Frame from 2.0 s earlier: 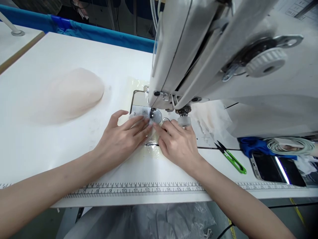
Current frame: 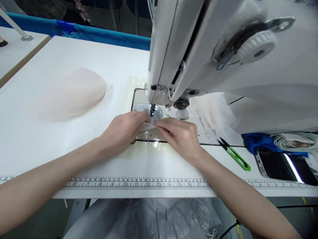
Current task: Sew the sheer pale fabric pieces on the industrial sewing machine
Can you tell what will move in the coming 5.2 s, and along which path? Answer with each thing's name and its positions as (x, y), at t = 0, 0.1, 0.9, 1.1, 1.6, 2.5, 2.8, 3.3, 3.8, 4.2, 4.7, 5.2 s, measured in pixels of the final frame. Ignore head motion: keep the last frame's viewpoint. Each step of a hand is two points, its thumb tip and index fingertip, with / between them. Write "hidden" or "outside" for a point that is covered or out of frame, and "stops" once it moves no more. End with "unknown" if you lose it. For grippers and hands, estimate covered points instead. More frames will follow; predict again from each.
sheer pale fabric piece: (151, 123) (150, 122) (150, 121) (151, 119) (150, 118) (150, 118) (150, 118) (151, 117) (152, 116) (149, 115) (150, 118) (153, 118)
left hand: (137, 122)/(147, 124) (141, 120)/(151, 120) (147, 132)/(154, 127) (146, 132)/(154, 127) (145, 131)/(153, 127) (143, 129)/(153, 123) (143, 127)/(154, 123) (145, 124)/(154, 119) (150, 130)/(152, 113) (138, 118)/(146, 116) (136, 117)/(149, 116) (139, 122)/(152, 120)
right hand: (160, 126)/(155, 126) (160, 122)/(156, 122) (159, 128)/(157, 131) (160, 129)/(156, 132) (160, 127)/(155, 130) (156, 128)/(154, 124) (156, 127)/(154, 121) (156, 125)/(155, 118) (157, 125)/(156, 118) (159, 131)/(147, 131) (164, 133)/(154, 136) (165, 125)/(158, 120)

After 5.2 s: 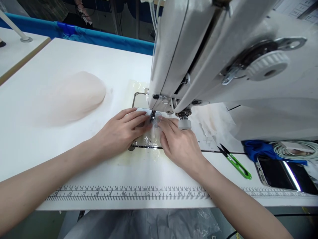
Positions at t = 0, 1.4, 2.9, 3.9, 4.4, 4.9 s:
sheer pale fabric piece: (154, 123) (153, 127) (151, 124) (150, 120) (153, 119) (152, 147)
left hand: (139, 128)/(152, 126) (143, 131)/(154, 127) (146, 131)/(151, 125) (147, 126)/(151, 116) (144, 126)/(149, 118) (142, 132)/(139, 139)
right hand: (165, 131)/(158, 125) (159, 139)/(156, 128) (168, 136)/(154, 135) (167, 129)/(155, 122) (169, 126)/(160, 122) (166, 158)/(161, 145)

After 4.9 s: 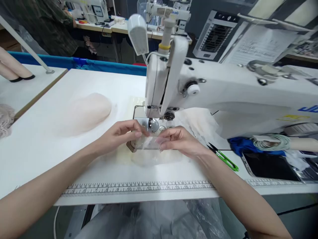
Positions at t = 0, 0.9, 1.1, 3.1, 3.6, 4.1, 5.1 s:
sheer pale fabric piece: (151, 143) (123, 161) (103, 174) hidden hidden hidden hidden
sheer pale fabric piece: hidden hidden hidden hidden (201, 126) (189, 122) (153, 180)
left hand: (143, 132)/(140, 139) (103, 151)/(101, 155) (84, 208)/(96, 208) unknown
right hand: (161, 149)/(157, 141) (137, 150)/(140, 150) (120, 142)/(119, 145) (144, 145)/(131, 143) (208, 132)/(209, 129) (192, 116)/(184, 114) (152, 168)/(165, 171)

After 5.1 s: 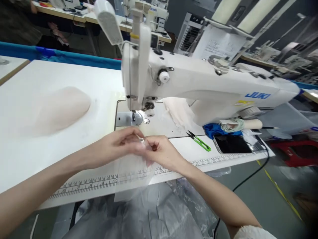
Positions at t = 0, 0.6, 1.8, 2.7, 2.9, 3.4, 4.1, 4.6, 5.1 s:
sheer pale fabric piece: (137, 166) (132, 147) (125, 155) (123, 166) (125, 170) (128, 164) (132, 164) (130, 162) (125, 160)
left hand: (142, 144)/(145, 143) (123, 134)/(130, 132) (121, 136)/(128, 136) (137, 165)/(137, 165) (139, 158)/(132, 166) (142, 159)/(140, 164) (141, 153)/(141, 150) (138, 149)/(141, 136) (138, 151)/(142, 137)
right hand: (134, 154)/(148, 156) (137, 129)/(142, 140) (153, 164)/(157, 169) (171, 138)/(175, 147) (167, 136)/(171, 143) (183, 123)/(187, 129) (148, 149)/(149, 152) (143, 157)/(141, 150) (146, 144)/(147, 147)

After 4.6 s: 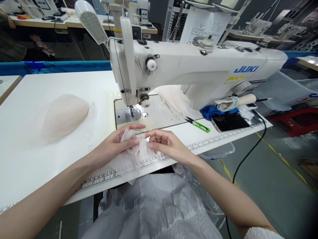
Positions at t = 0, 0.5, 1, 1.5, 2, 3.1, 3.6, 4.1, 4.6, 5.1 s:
sheer pale fabric piece: (135, 151) (131, 151) (131, 146) (135, 146) (131, 137) (136, 132) stops
left hand: (141, 139)/(142, 128) (141, 140)/(143, 128) (142, 139)/(143, 131) (144, 139)/(143, 132) (138, 134)/(136, 121) (129, 125)/(132, 126) stops
right hand: (146, 144)/(143, 140) (148, 133)/(148, 136) (211, 157)/(217, 162) (277, 143)/(276, 146) (134, 132)/(141, 131) (139, 126)/(134, 123) stops

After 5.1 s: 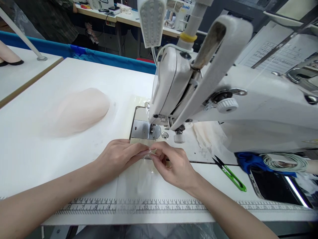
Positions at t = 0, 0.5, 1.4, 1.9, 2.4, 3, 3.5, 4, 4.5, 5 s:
sheer pale fabric piece: (149, 161) (147, 161) (144, 151) (151, 149) (151, 146) (151, 145) (151, 144) (152, 142) (154, 142) (151, 149)
left hand: (148, 152)/(146, 151) (146, 153)/(148, 145) (143, 148)/(143, 142) (145, 154)/(151, 149) (146, 150)/(154, 143) (146, 148)/(155, 140) (147, 145)/(154, 138) (147, 145)/(154, 138) (146, 145)/(150, 138) (140, 150)/(138, 155)
right hand: (155, 156)/(150, 152) (156, 155)/(152, 157) (152, 143)/(152, 146) (154, 138)/(153, 139) (171, 135)/(166, 130) (158, 145)/(156, 136) (161, 144)/(156, 135) (160, 143)/(157, 133) (160, 144)/(159, 135) (161, 157)/(159, 156)

